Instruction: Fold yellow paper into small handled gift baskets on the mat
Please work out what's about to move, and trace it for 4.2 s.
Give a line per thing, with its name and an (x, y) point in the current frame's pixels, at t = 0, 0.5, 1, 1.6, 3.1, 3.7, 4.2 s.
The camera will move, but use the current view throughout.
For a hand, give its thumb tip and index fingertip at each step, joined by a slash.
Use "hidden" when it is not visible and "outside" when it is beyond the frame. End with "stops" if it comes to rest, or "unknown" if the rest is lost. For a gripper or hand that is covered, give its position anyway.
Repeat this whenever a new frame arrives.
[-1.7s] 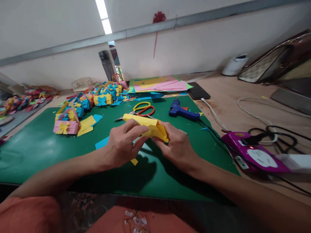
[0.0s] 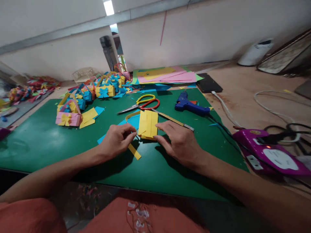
left hand: (135, 132)/(136, 136) (137, 138)/(142, 140) (138, 136)/(143, 139) (138, 132)/(142, 131) (141, 138)/(147, 140) (144, 136)/(147, 140) (143, 133)/(141, 146)
right hand: (155, 135)/(154, 128) (152, 136)/(150, 130) (151, 133)/(146, 129) (154, 133)/(148, 132) (154, 134)/(148, 133) (153, 134)/(147, 132) (154, 130)/(149, 130)

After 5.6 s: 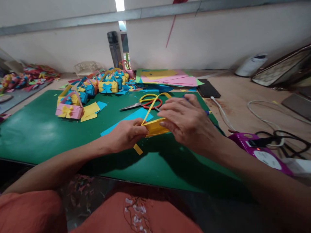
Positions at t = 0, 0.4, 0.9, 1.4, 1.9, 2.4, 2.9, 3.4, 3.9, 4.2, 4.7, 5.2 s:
yellow paper basket with handle: (156, 127) (158, 131) (162, 135) (158, 135) (157, 137) (157, 136) (156, 139) (158, 140) (167, 139) (164, 137) stops
left hand: (144, 134)/(146, 138) (144, 130)/(149, 132) (143, 132)/(147, 133) (145, 132)/(145, 130) (148, 133)/(144, 126) (144, 130)/(144, 115) (146, 138)/(147, 133) (150, 142)/(157, 138) (147, 137)/(155, 133) (145, 137)/(152, 132) (145, 137)/(151, 132) (146, 138)/(152, 135)
right hand: (162, 119)/(160, 119) (164, 120)/(162, 125) (165, 118)/(164, 122) (161, 127)/(161, 126) (162, 128)/(159, 128) (162, 129)/(159, 130) (165, 133)/(161, 135) (168, 139)/(163, 138) (190, 136)/(182, 137) (189, 137)/(187, 136) (181, 138)/(179, 133) (178, 137)/(177, 137)

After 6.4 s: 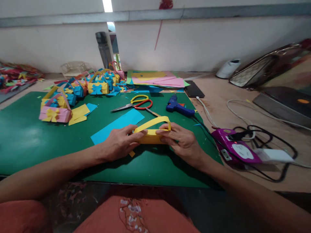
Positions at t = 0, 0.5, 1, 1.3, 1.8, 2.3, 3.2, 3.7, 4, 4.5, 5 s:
yellow paper basket with handle: (152, 136) (150, 137) (146, 133) (149, 132) (147, 136) (149, 132) (149, 122) (153, 126) stops
left hand: (136, 140)/(145, 132) (137, 142)/(145, 127) (140, 141)/(143, 125) (141, 144)/(137, 114) (147, 148)/(148, 125) (149, 142)/(149, 125) (159, 138)/(159, 115) (161, 135)/(162, 121) (163, 135)/(162, 122) (161, 132)/(161, 123) (161, 131)/(159, 121)
right hand: (162, 136)/(155, 134) (160, 131)/(155, 129) (146, 146)/(147, 123) (152, 138)/(149, 122) (145, 143)/(145, 127) (145, 139)/(142, 126) (158, 127)/(159, 121) (153, 132)/(158, 125) (154, 129)/(158, 128) (156, 124)/(158, 129) (154, 125)/(157, 129)

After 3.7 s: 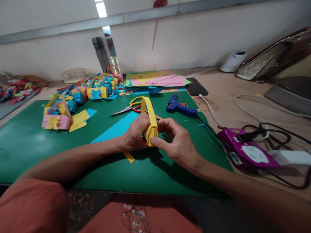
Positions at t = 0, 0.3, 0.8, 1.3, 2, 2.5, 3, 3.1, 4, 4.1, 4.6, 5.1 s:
yellow paper basket with handle: (151, 129) (151, 130) (151, 129) (152, 128) (151, 128) (152, 127) (154, 130) (154, 130) (151, 127) (148, 126) (148, 124) (158, 130)
left hand: (160, 139)/(160, 124) (161, 139)/(159, 126) (160, 136)/(159, 126) (160, 135)/(157, 124) (160, 134)/(157, 123) (161, 136)/(156, 125) (159, 133)/(160, 126) (159, 133)/(160, 126) (160, 133)/(157, 121) (161, 134)/(154, 116) (164, 143)/(154, 113) (164, 152)/(159, 117)
right hand: (150, 137)/(156, 129) (151, 133)/(155, 132) (153, 128)/(156, 133) (152, 129)/(154, 133) (152, 138)/(152, 133) (152, 137)/(153, 134) (152, 130)/(153, 131) (152, 130)/(153, 130) (150, 138)/(150, 132) (150, 138)/(151, 129) (151, 139)/(157, 114) (156, 134)/(161, 108)

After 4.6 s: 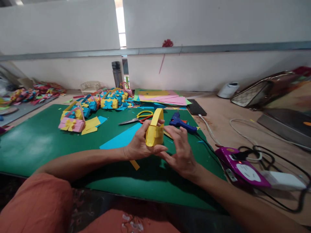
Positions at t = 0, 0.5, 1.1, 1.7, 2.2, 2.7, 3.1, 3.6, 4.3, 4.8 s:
yellow paper basket with handle: (155, 134) (162, 140) (161, 143) (158, 141) (151, 148) (150, 150) (159, 158) (160, 153) (159, 142) (160, 144)
left hand: (168, 151)/(160, 126) (167, 159)/(164, 129) (155, 148)/(150, 145) (148, 141)/(145, 142) (145, 159)/(146, 135) (145, 158)/(147, 141) (145, 156)/(146, 136) (145, 143)/(148, 135) (147, 139)/(147, 139) (149, 140)/(147, 140)
right hand: (155, 148)/(162, 127) (160, 144)/(166, 123) (157, 145)/(160, 125) (152, 147)/(156, 126) (144, 153)/(147, 133) (143, 162)/(144, 137) (174, 146)/(172, 141) (179, 155)/(175, 159) (182, 140)/(176, 136) (169, 137)/(168, 142)

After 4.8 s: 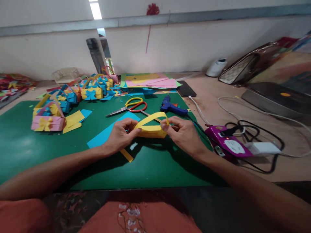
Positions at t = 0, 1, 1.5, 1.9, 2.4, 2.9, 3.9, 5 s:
left hand: (140, 128)/(139, 129) (137, 129)/(141, 126) (141, 128)/(144, 125) (142, 130)/(142, 126) (133, 114)/(139, 109) (146, 147)/(152, 130) (146, 135)/(146, 122) (147, 134)/(149, 123)
right hand: (161, 122)/(161, 127) (161, 129)/(158, 130) (159, 128)/(156, 129) (158, 130)/(155, 128) (158, 130)/(155, 128) (163, 143)/(152, 142) (148, 131)/(151, 122) (154, 126)/(154, 127)

